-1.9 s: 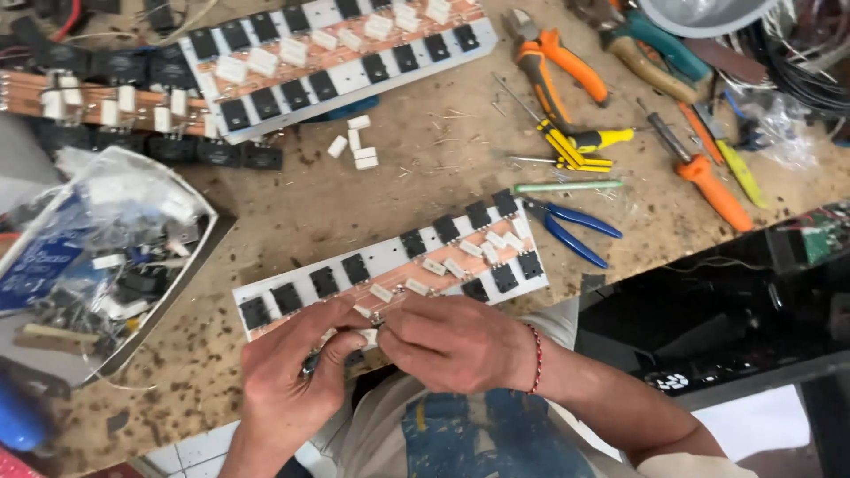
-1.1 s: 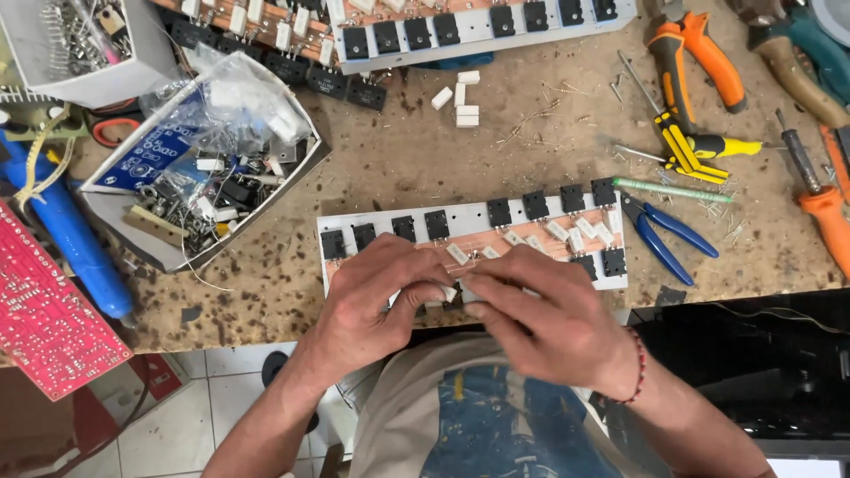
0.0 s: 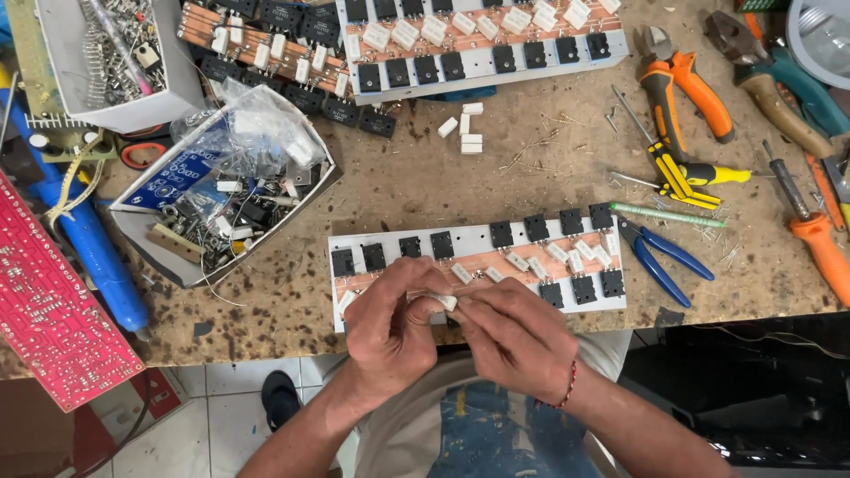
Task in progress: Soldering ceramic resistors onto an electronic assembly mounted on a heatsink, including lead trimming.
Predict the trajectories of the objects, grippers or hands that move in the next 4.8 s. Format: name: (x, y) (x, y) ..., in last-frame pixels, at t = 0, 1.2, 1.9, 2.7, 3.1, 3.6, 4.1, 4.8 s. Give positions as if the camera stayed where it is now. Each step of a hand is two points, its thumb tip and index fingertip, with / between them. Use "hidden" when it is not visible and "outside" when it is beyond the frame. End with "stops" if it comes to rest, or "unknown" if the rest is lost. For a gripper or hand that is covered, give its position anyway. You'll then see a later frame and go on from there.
white ceramic resistor: (446, 303) (433, 264) (421, 261) (427, 265) (433, 275) (437, 298) (427, 273) hidden
left hand: (432, 294)/(426, 264) (421, 263)/(440, 244) (375, 252)/(383, 230) (391, 266)/(429, 221) (415, 266)/(426, 234) (418, 284)/(434, 255) (412, 266)/(421, 227) (377, 254)/(374, 218)
right hand: (461, 312)/(459, 302) (493, 268)/(472, 266) (425, 262)/(433, 263) (437, 269)/(436, 262) (428, 285)/(434, 272) (440, 303)/(435, 305) (430, 277)/(436, 273) (428, 269)/(427, 258)

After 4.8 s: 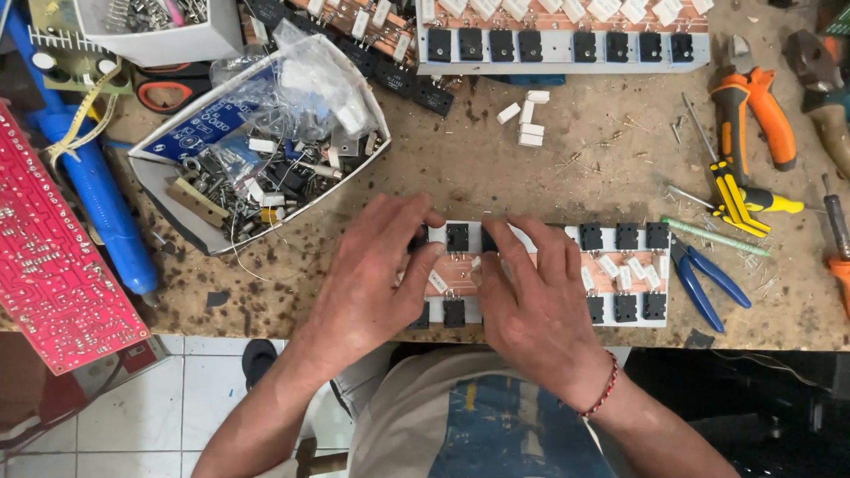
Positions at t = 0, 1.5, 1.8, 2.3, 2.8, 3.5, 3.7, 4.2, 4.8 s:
white ceramic resistor: hidden (467, 257) (463, 256) (468, 262) (475, 265) (483, 268) stops
left hand: (436, 247)/(440, 208) (360, 252)/(374, 214) (367, 264)/(370, 234) (411, 260)/(419, 230) (448, 265)/(508, 246) (444, 250)/(506, 238) (456, 256)/(500, 238) (450, 254)/(498, 238) (470, 263)/(488, 248)
right hand: (487, 269)/(486, 258) (476, 265)/(483, 258) (473, 259)/(478, 261) (518, 255)/(503, 250) (628, 310)/(623, 299) (630, 315)/(625, 307) (630, 315)/(625, 307) (633, 312)/(622, 298) (498, 291)/(505, 278)

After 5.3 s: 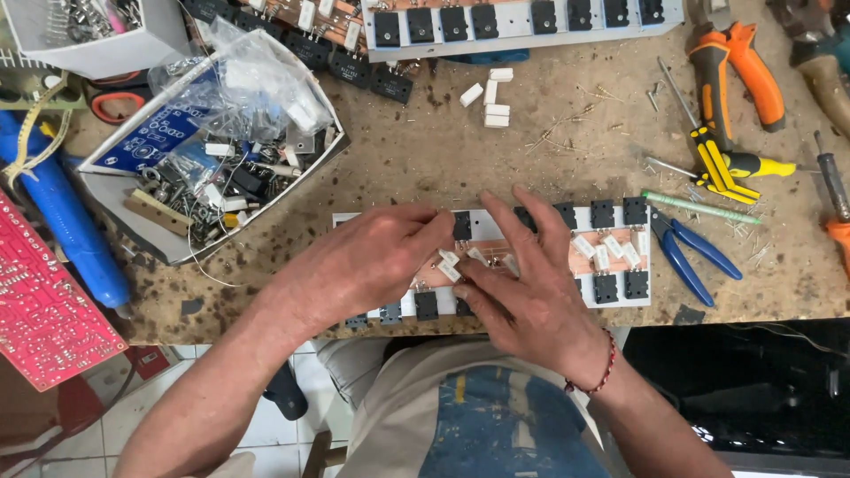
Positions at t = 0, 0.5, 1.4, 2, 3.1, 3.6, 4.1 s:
white ceramic resistor: (449, 258) (449, 257) (436, 268) (434, 269) (430, 264) (427, 264) (416, 257)
left hand: (405, 239)/(433, 246) (410, 243)/(432, 242) (385, 244)/(430, 237) (396, 256)/(438, 232) (413, 254)/(418, 253) (427, 258)/(432, 238) (371, 232)/(421, 222)
right hand: (452, 285)/(461, 261) (453, 279)/(453, 262) (549, 288)/(553, 268) (466, 286)/(465, 273) (457, 281)/(453, 261) (479, 286)/(479, 277) (528, 282)/(524, 269)

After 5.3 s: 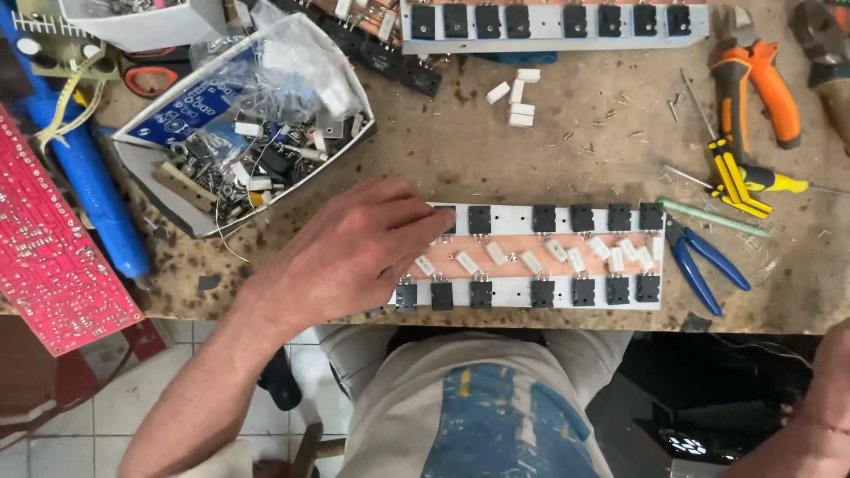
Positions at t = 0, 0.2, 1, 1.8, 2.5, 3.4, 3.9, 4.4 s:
orange-handled soldering iron: hidden (812, 322) (538, 386) (540, 379) (536, 378) stops
left hand: (423, 245)/(451, 223) (452, 252)/(490, 237) (483, 256)/(503, 267) (483, 254)/(501, 262) (485, 251)/(505, 260) (489, 261)/(504, 271) (491, 250)/(504, 264) (483, 252)/(501, 266)
right hand: (831, 318)/(833, 314) (817, 352)/(817, 343) (558, 459)/(559, 395) (549, 460)/(557, 393) (544, 459)/(546, 394) (533, 461)/(542, 385) (534, 449)/(540, 381) (535, 465)/(537, 394)

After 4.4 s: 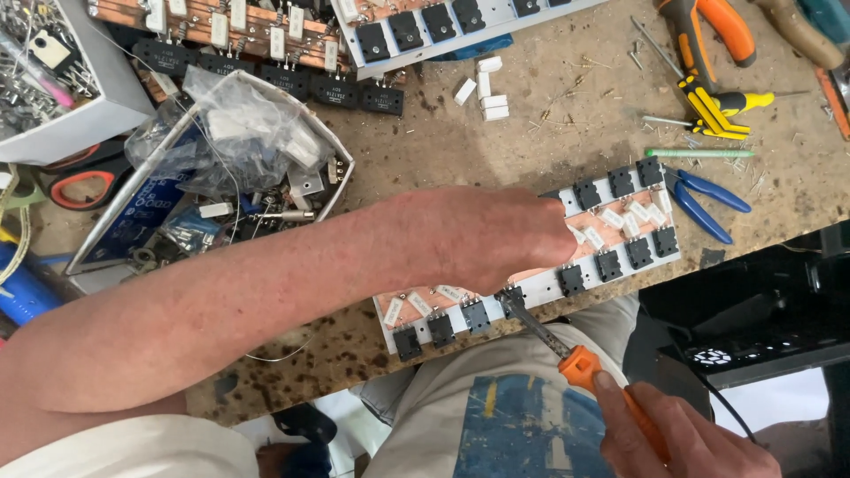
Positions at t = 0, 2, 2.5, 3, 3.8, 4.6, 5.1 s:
white ceramic resistor: hidden hidden (454, 266) (471, 283) (476, 278) (472, 270) (472, 270)
orange-handled soldering iron: (579, 365) hidden (759, 276) (745, 259) (734, 265) (733, 267) (706, 265)
left hand: (502, 265)/(526, 275) (482, 240)/(504, 250) (432, 263)/(473, 235) (467, 277)/(493, 256) (461, 278)/(493, 253) (494, 289)/(482, 252) (502, 275)/(483, 260)

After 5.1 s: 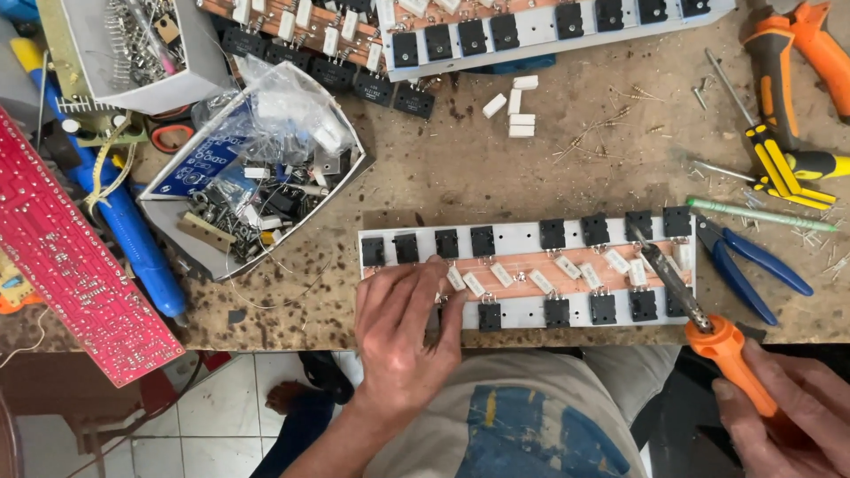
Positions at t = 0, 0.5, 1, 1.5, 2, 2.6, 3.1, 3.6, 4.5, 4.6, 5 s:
orange-handled soldering iron: (713, 337) (778, 327) (732, 330) (713, 336) (698, 339) (693, 344) (709, 337) (704, 332) (579, 419) (570, 424) (544, 426)
left hand: (464, 286)/(444, 267) (463, 284)/(441, 266) (454, 286)/(438, 262) (452, 284)/(433, 265) (444, 285)/(427, 267) (440, 285)/(424, 271) (324, 308)/(298, 291) (266, 240)/(239, 218) (409, 334)/(413, 338) (415, 342)/(421, 338) (426, 331)/(422, 328)
right hand: (718, 389)/(743, 342) (765, 388)/(808, 323) (731, 395)/(764, 337) (712, 390)/(740, 353) (700, 392)/(724, 344) (691, 399)/(715, 354) (710, 385)/(739, 341) (709, 367)/(734, 326) outside/(608, 431) outside/(599, 441) outside/(563, 442)

